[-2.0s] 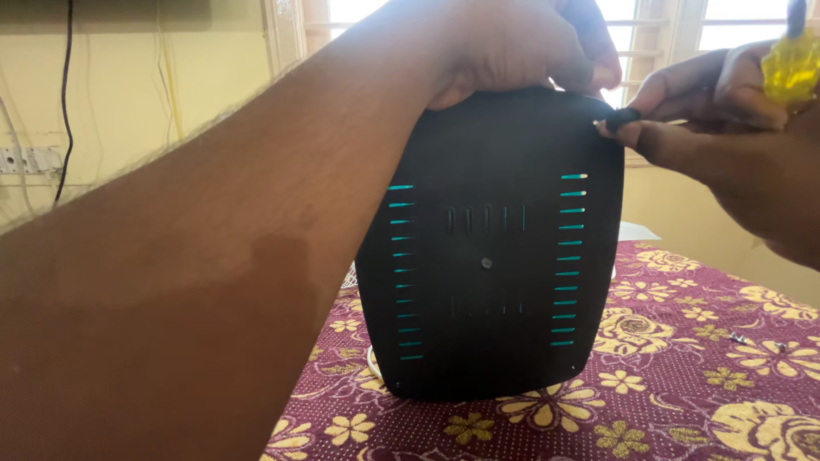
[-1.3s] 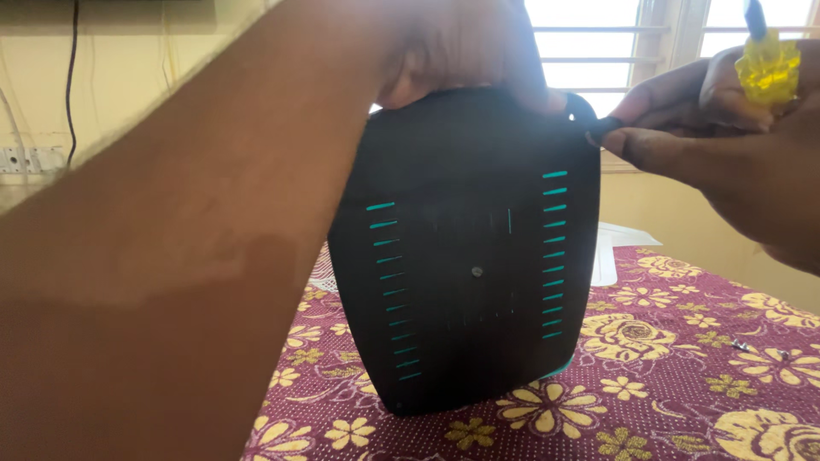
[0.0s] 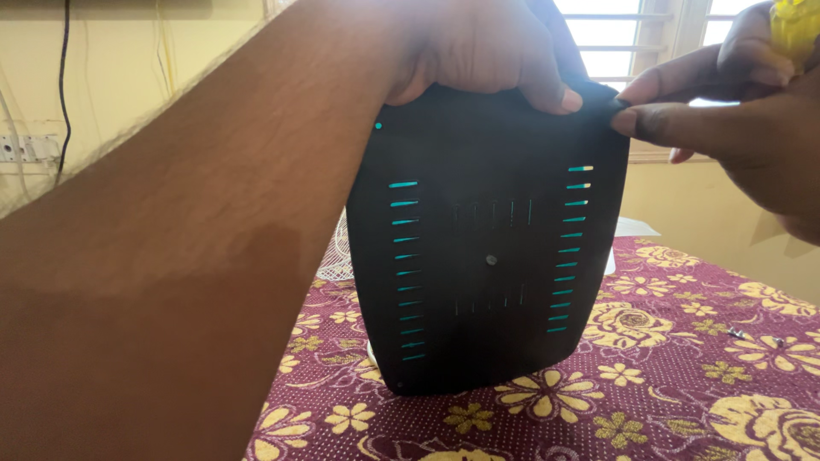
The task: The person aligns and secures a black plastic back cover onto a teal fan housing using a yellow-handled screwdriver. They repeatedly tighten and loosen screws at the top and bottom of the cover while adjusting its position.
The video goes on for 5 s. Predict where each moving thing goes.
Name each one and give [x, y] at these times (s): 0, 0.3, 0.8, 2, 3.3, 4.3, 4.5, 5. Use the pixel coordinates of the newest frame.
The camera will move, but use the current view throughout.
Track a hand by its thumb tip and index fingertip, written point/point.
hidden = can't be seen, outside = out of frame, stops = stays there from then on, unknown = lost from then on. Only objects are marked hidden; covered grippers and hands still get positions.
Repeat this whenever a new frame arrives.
black plastic vented back cover: [489, 245] [490, 246] [491, 246] [499, 240] [550, 171] [576, 198] [526, 206] [488, 234]
yellow-handled screwdriver: [797, 26] [782, 22] [784, 12] outside [780, 49] [733, 27] outside [687, 5]
small black rubber foot with screw: [616, 108] [615, 111] [620, 108] [638, 109] [646, 102] [614, 115] [598, 84] [566, 105]
left hand: [545, 100]/[556, 88] [566, 103]/[575, 83] [564, 103]/[582, 76] unknown
right hand: [638, 111]/[716, 93] [637, 115]/[715, 101] [639, 114]/[708, 96] [654, 119]/[769, 104] [650, 106]/[624, 93] [633, 106]/[638, 101] [613, 88]/[603, 88] [584, 111]/[592, 97]

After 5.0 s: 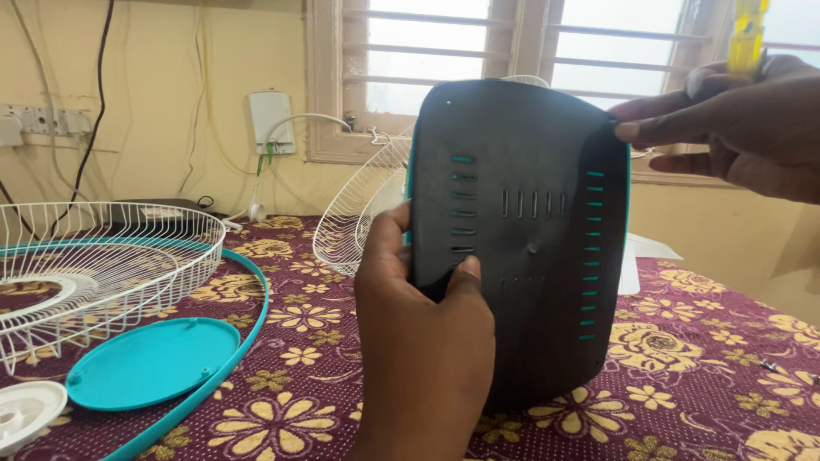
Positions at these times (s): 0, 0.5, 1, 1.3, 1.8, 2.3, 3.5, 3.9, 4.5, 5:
black plastic vented back cover: [525, 243] [533, 252] [525, 250] [522, 250] [531, 244] [540, 263] [818, 121] outside [758, 155] [609, 202]
yellow-handled screwdriver: [747, 36] [750, 69] [753, 63] [745, 63] [773, 57] [796, 88] hidden outside outside outside
small black rubber foot with screw: [611, 124] [623, 137] [620, 137] [617, 136] [628, 126] [646, 139] hidden hidden hidden [699, 238]
left hand: [478, 262]/[442, 212] [483, 256]/[451, 213] [473, 258]/[444, 215] [471, 259]/[440, 212] [476, 258]/[446, 206] [476, 279]/[445, 219] [722, 216]/[684, 202] [799, 269]/[736, 245] [712, 244]/[659, 212] [586, 245]/[544, 179]
right hand: [630, 131]/[638, 118] [627, 144]/[639, 146] [625, 145]/[657, 146] [621, 141]/[654, 146] [637, 131]/[666, 139] [658, 131]/[646, 147] [684, 224]/[672, 235] [608, 314]/[649, 339] [710, 234]/[686, 251] [725, 240]/[716, 252]

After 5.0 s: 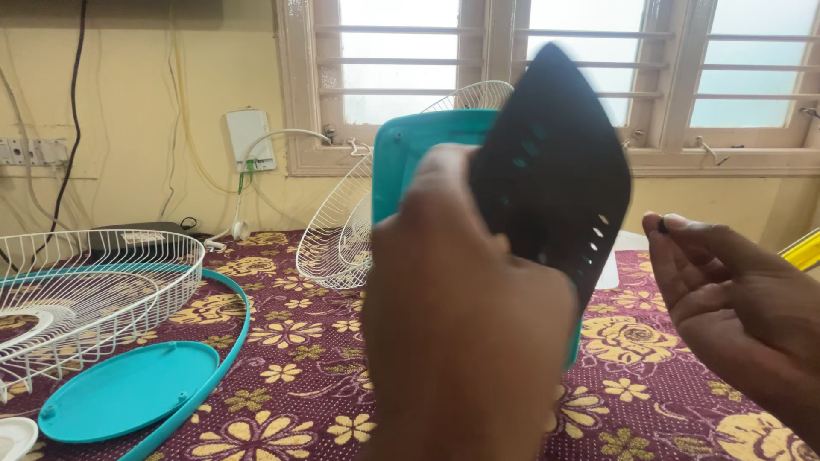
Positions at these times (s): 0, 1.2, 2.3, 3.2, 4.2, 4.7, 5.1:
black plastic vented back cover: [553, 199] [449, 260] [465, 224] [490, 246] [487, 252] [488, 248] [487, 245]
yellow-handled screwdriver: [802, 252] [632, 370] [679, 297] [685, 315] [725, 145] [643, 292] [646, 299]
small black rubber foot with screw: [662, 225] hidden [639, 370] [634, 365] [608, 232] [626, 375] [630, 374]
left hand: [535, 242]/[493, 180] [389, 276]/[367, 235] [397, 232]/[375, 193] [433, 254]/[403, 213] [430, 258]/[389, 220] [432, 254]/[397, 227] [430, 257]/[396, 226]
right hand: [685, 226]/[680, 238] [643, 372]/[662, 343] [653, 371]/[662, 358] [648, 376]/[645, 355] [630, 232]/[652, 245] [627, 364]/[648, 356] [649, 375]/[667, 359]

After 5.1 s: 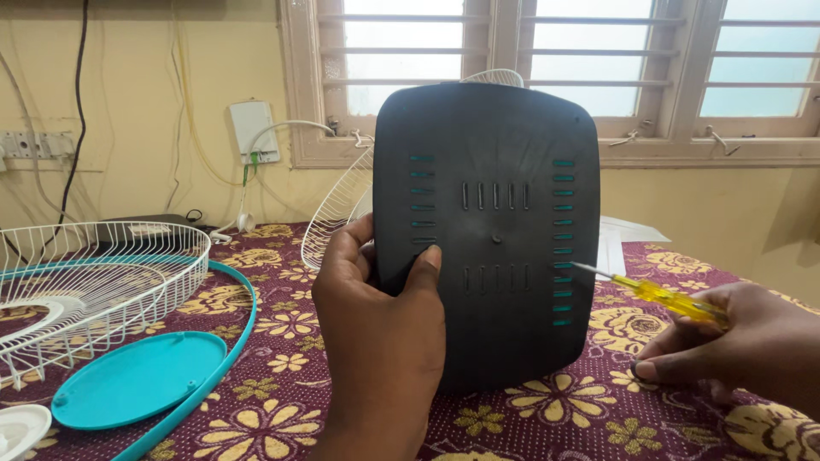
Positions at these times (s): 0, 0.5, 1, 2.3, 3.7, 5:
yellow-handled screwdriver: [653, 293] [789, 131] [786, 39] [758, 54] [688, 38] [689, 64]
small black rubber foot with screw: [637, 369] [638, 207] [615, 120] [600, 131] [585, 132] [588, 137]
left hand: [434, 251]/[400, 220] [441, 251]/[407, 216] [439, 249]/[416, 225] [440, 248]/[406, 230] [442, 250]/[407, 231] [444, 271]/[372, 218]
right hand: [656, 370]/[674, 353] [669, 216]/[726, 233] [640, 117]/[712, 146] [633, 138]/[701, 138] [610, 131]/[668, 123] [606, 143]/[621, 150]

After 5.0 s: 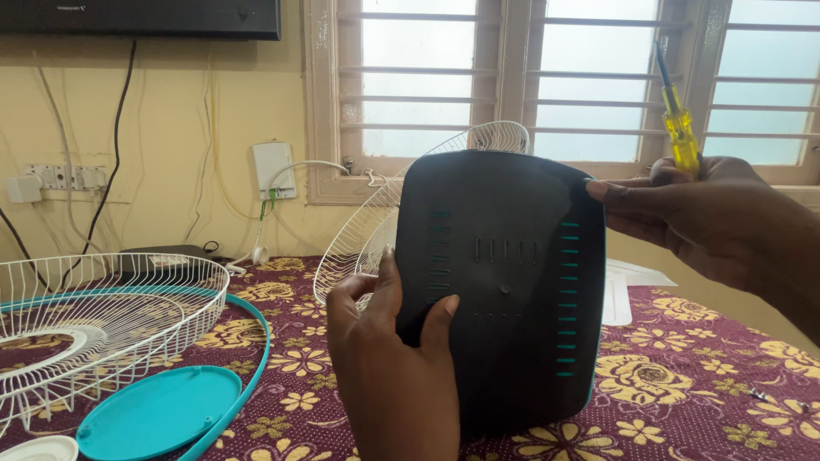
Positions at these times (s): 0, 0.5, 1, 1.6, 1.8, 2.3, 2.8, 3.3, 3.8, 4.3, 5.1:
yellow-handled screwdriver: [678, 124] [664, 122] [667, 128] [663, 134] [658, 128] [713, 150] [685, 165] [675, 161] [676, 158] [673, 156] [658, 134]
left hand: [451, 308]/[384, 255] [457, 302]/[381, 253] [557, 237]/[515, 160] [580, 194]/[573, 179] [575, 188]/[577, 192] [582, 194]/[570, 185] [576, 186]/[571, 192] [578, 189]/[569, 187] [577, 188]/[567, 183] [577, 191]/[567, 186] [578, 190]/[569, 178]
right hand: [603, 192]/[617, 198] [601, 192]/[612, 197] [597, 188]/[609, 195] [599, 187]/[612, 199] [608, 178]/[621, 191] [745, 133]/[740, 152] [706, 141]/[701, 157] [691, 137]/[692, 145] [692, 133]/[696, 142] [690, 134]/[692, 143] [705, 71]/[674, 83]

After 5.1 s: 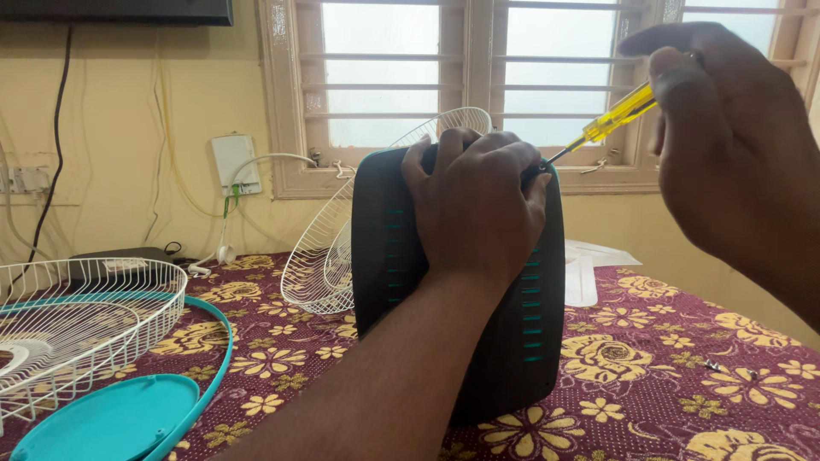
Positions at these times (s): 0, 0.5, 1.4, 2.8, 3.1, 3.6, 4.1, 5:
yellow-handled screwdriver: [618, 115] [616, 126] [620, 130] [617, 145] [636, 131] [635, 133] [625, 135] [629, 141]
left hand: [543, 176]/[535, 164] [546, 182]/[537, 163] [562, 181]/[533, 157] stops
right hand: [660, 48]/[632, 62] [639, 70]/[623, 75] [647, 67]/[648, 111] [630, 110]/[676, 124] [642, 83]/[679, 96] [674, 118]/[677, 91] [647, 95]/[702, 111] [656, 113]/[648, 108]

